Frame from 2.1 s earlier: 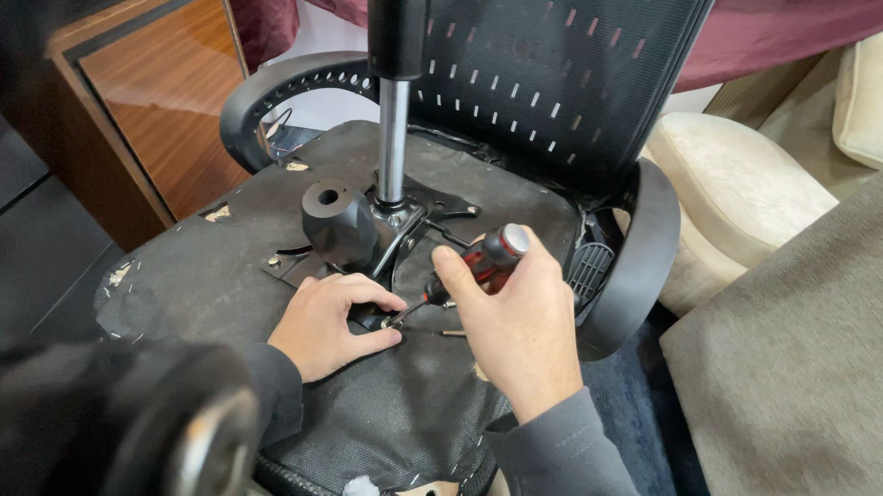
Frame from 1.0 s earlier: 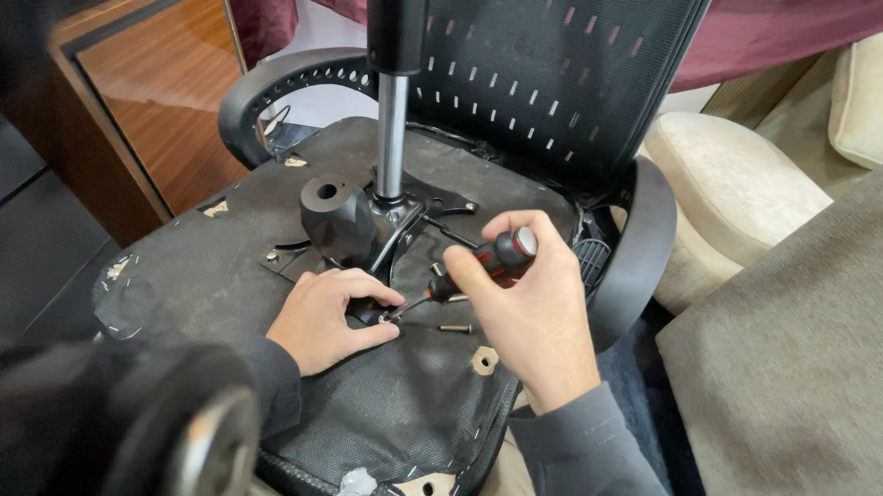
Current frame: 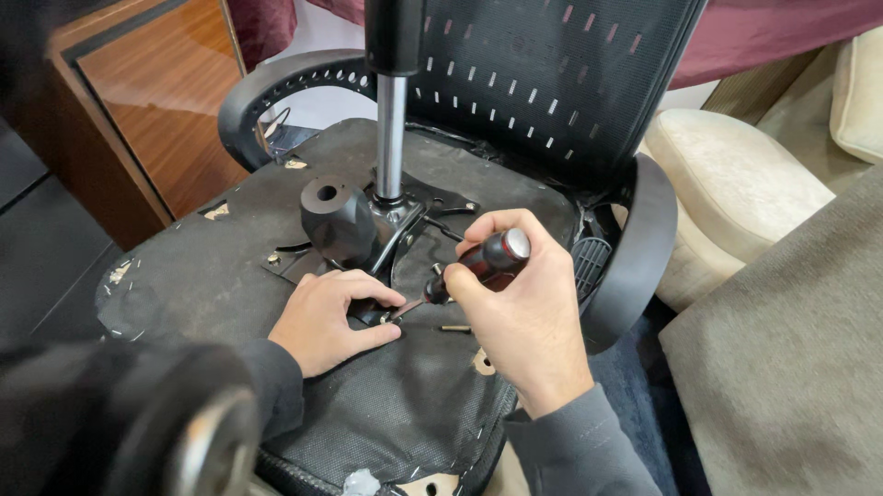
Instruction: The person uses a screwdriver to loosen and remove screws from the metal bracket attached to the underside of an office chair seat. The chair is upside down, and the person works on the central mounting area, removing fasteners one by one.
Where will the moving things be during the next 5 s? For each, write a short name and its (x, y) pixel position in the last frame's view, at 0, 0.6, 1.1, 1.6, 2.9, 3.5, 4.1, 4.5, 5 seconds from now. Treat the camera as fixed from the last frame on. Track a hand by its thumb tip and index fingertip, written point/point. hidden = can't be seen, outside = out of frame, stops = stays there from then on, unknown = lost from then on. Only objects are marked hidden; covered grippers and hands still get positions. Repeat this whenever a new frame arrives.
right hand: (449, 266)/(464, 240) (428, 285)/(455, 260) (451, 275)/(459, 233) (456, 274)/(483, 243) (450, 258)/(478, 226) (453, 267)/(476, 257) (440, 278)/(461, 266) (440, 264)/(462, 244) (445, 271)/(457, 251)

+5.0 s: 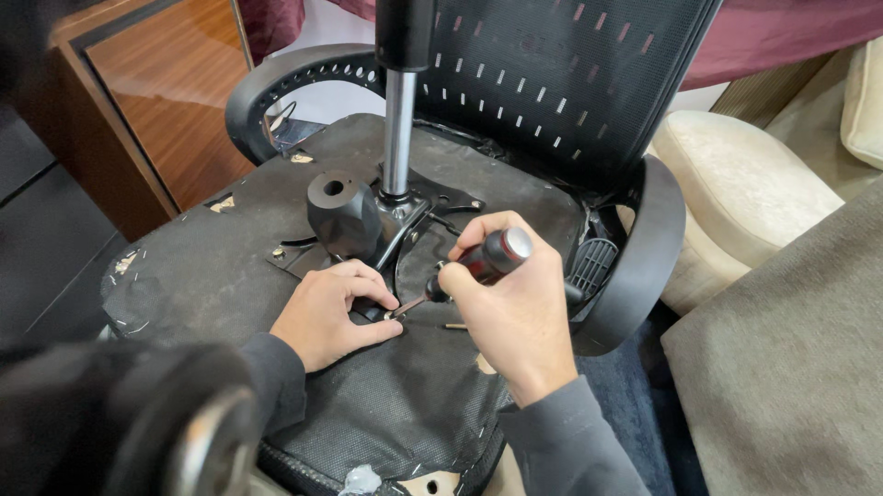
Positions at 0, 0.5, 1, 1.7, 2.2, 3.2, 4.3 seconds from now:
red and black screwdriver: (468, 270) (467, 270) (460, 281) (470, 266) (475, 264) (475, 260) (486, 264)
left hand: (396, 330)/(392, 307) (395, 331)/(391, 305) (392, 330)/(390, 306) (395, 332)/(387, 301) (395, 333)/(389, 303) (378, 326)/(391, 304) (378, 323)/(391, 305)
right hand: (448, 267)/(460, 247) (445, 285)/(455, 246) (434, 307)/(433, 279) (456, 278)/(464, 240) (447, 265)/(475, 236) (454, 275)/(466, 238) (468, 266)/(485, 243)

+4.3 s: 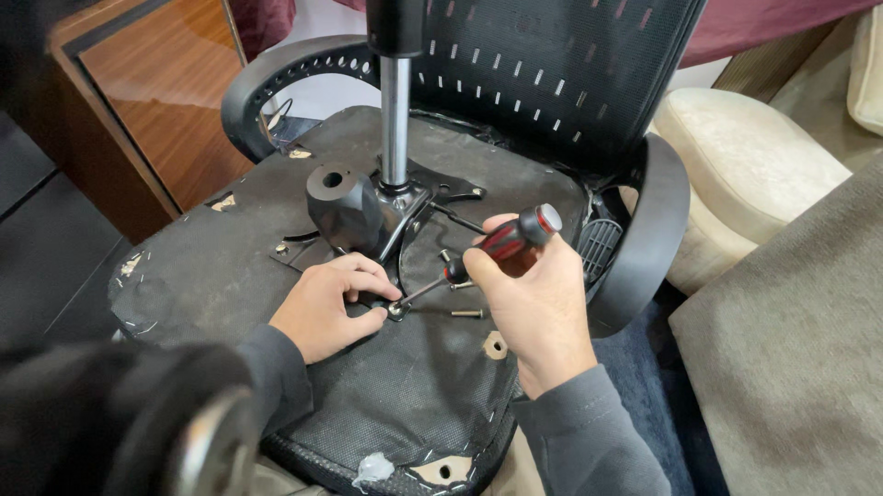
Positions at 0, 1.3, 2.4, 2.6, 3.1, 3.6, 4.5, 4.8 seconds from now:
red and black screwdriver: (488, 252) (487, 251) (482, 256) (485, 257) (483, 269) (481, 268) (483, 268) (476, 284)
right hand: (470, 255)/(487, 231) (455, 253)/(469, 248) (456, 271)/(465, 249) (448, 263)/(462, 253) (453, 264)/(468, 262) (450, 262)/(469, 264) (455, 263)/(474, 271) (452, 302)/(458, 268)

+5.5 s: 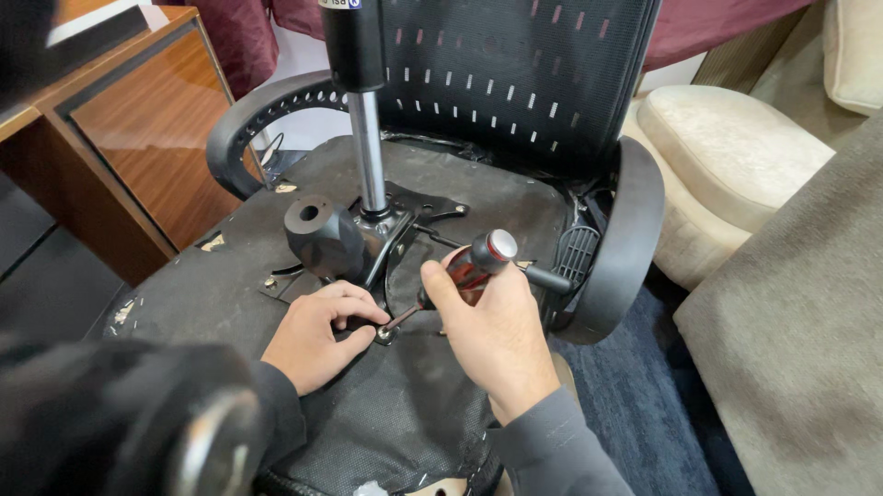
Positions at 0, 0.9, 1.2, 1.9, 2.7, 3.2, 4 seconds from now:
right hand: (423, 272)/(436, 279) (421, 290)/(437, 285) (416, 283)/(431, 277) (424, 286)/(436, 270) (429, 283)/(446, 274) (428, 277)/(442, 255) (418, 276)/(430, 249)

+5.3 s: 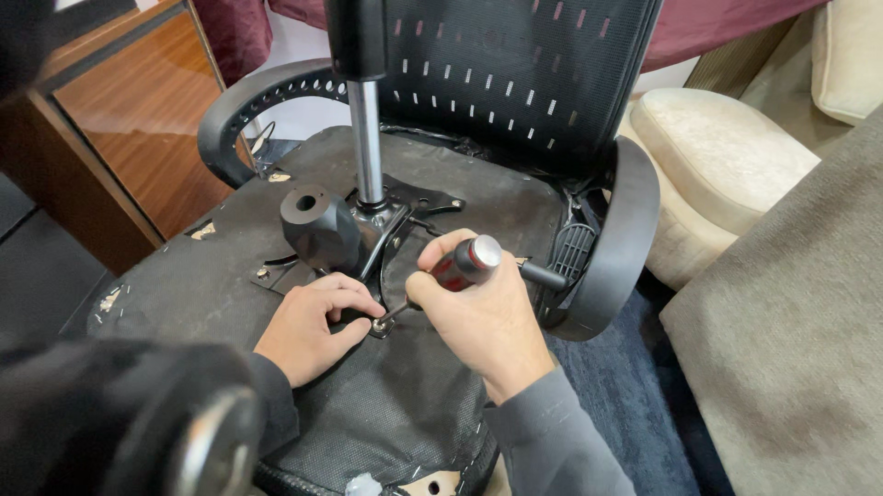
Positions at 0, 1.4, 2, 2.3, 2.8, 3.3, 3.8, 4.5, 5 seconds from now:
red and black screwdriver: (443, 278) (445, 267) (442, 261) (439, 264) (433, 271) (433, 262) (444, 266) (437, 270) (446, 278)
right hand: (411, 284)/(424, 273) (419, 274)/(444, 257) (409, 274)/(429, 255) (415, 276)/(423, 253) (407, 281)/(422, 270) (408, 282)/(424, 252) (418, 265)/(443, 265) (408, 273)/(420, 274) (415, 280)/(429, 277)

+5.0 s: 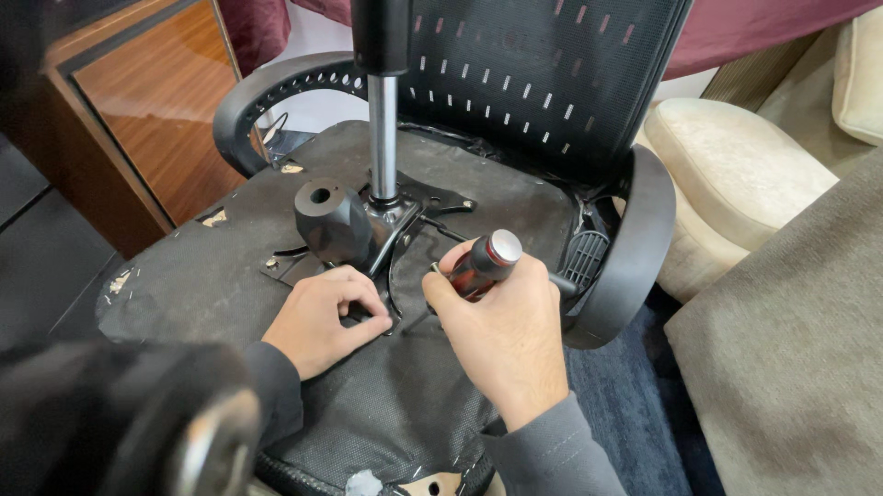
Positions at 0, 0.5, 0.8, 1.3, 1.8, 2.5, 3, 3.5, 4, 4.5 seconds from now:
red and black screwdriver: (464, 280) (470, 283) (472, 283) (469, 282) (467, 282) (469, 273) (461, 273) (454, 262) (460, 266) (454, 286)
right hand: (432, 280)/(446, 277) (438, 278)/(451, 279) (442, 277)/(457, 274) (435, 277)/(449, 278) (434, 277)/(448, 278) (434, 263)/(453, 261) (431, 270)/(452, 265) (432, 275)/(446, 233) (438, 268)/(455, 258) (430, 311)/(429, 292)

